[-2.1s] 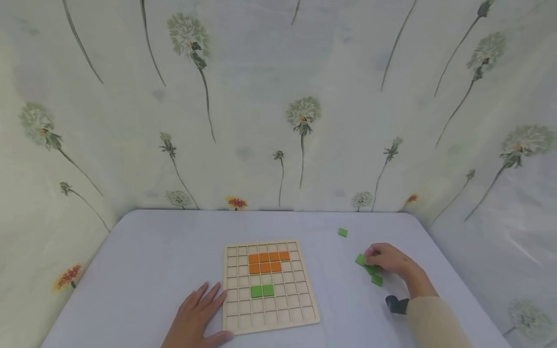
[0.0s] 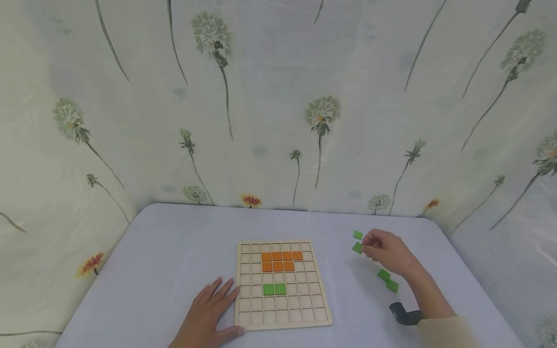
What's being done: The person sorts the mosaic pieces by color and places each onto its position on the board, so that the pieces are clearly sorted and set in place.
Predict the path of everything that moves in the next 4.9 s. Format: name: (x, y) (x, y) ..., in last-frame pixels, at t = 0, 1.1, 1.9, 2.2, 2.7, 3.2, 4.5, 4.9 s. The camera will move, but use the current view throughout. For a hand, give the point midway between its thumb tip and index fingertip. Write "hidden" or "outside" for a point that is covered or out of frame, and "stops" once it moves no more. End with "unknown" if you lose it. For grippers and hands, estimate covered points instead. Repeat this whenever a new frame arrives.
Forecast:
green square tile: (358, 248) (294, 279) (292, 288) stops
right hand: (369, 245) (306, 272) (304, 279) (306, 277) (319, 271) (346, 264) (405, 279) (393, 283)

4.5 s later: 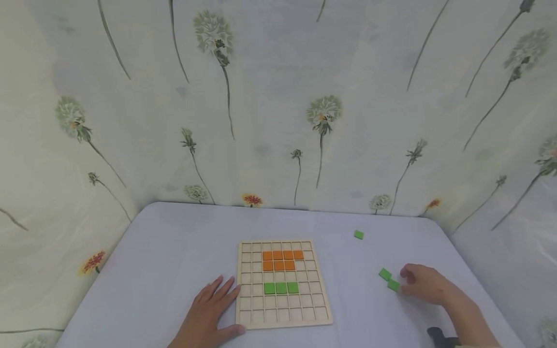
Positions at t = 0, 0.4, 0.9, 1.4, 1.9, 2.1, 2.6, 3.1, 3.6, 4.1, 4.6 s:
green square tile: (394, 286) (386, 285) (372, 291) (357, 290) (334, 283) (324, 280) (296, 280) (274, 289) (270, 297) stops
right hand: (406, 279) (393, 282) (380, 286) (366, 283) (344, 277) (334, 273) (307, 273) (285, 280) (281, 288) (281, 293) (281, 292)

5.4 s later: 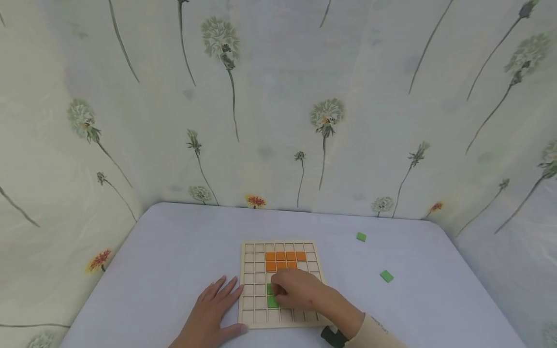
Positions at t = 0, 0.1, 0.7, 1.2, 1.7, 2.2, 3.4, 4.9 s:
right hand: (286, 293) (287, 293) (297, 294) (303, 295) (306, 295) (309, 294) (337, 282) (363, 279)

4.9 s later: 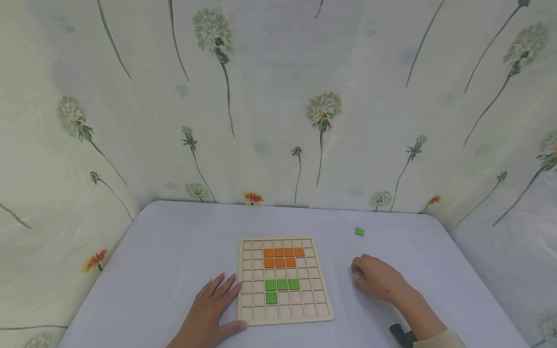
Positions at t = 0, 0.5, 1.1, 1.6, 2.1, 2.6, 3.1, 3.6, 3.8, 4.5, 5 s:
green square tile: (385, 270) (385, 270) (385, 270) (385, 270) (383, 268) (382, 270) (382, 269) (382, 269) (379, 267) (346, 262) (322, 270)
right hand: (362, 274) (366, 272) (377, 270) (385, 266) (387, 266) (389, 269) (390, 270) (390, 270) (387, 266) (354, 261) (331, 269)

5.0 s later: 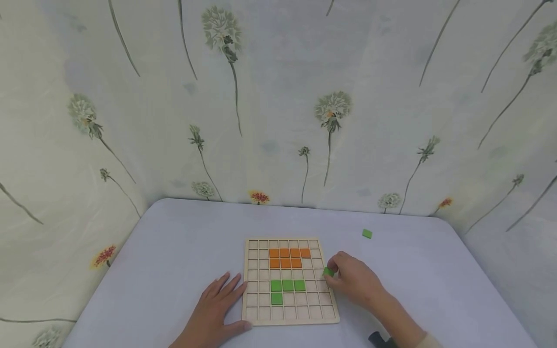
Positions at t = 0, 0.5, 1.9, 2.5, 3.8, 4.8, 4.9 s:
green square tile: (328, 273) (308, 282) (290, 295) stops
right hand: (337, 271) (316, 279) (298, 292) (298, 294) (313, 276) (356, 245) (360, 243)

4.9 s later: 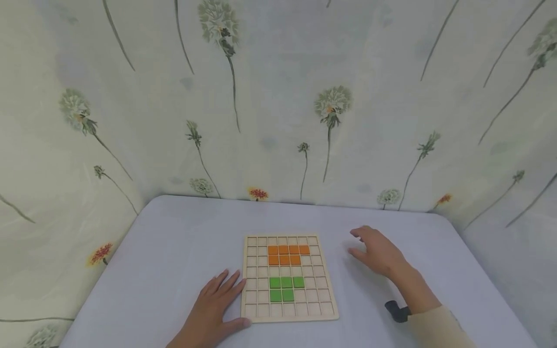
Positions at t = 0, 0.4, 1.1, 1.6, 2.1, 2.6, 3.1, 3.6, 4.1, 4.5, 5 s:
green square tile: (367, 230) (367, 230) (364, 232) (366, 234) (367, 236) (369, 237) (367, 238) (355, 245) (333, 258) (312, 274) (302, 291)
right hand: (359, 239) (375, 233) (375, 231) (378, 234) (379, 233) (382, 234) (380, 236) (368, 242) (345, 256) (326, 269) (315, 283)

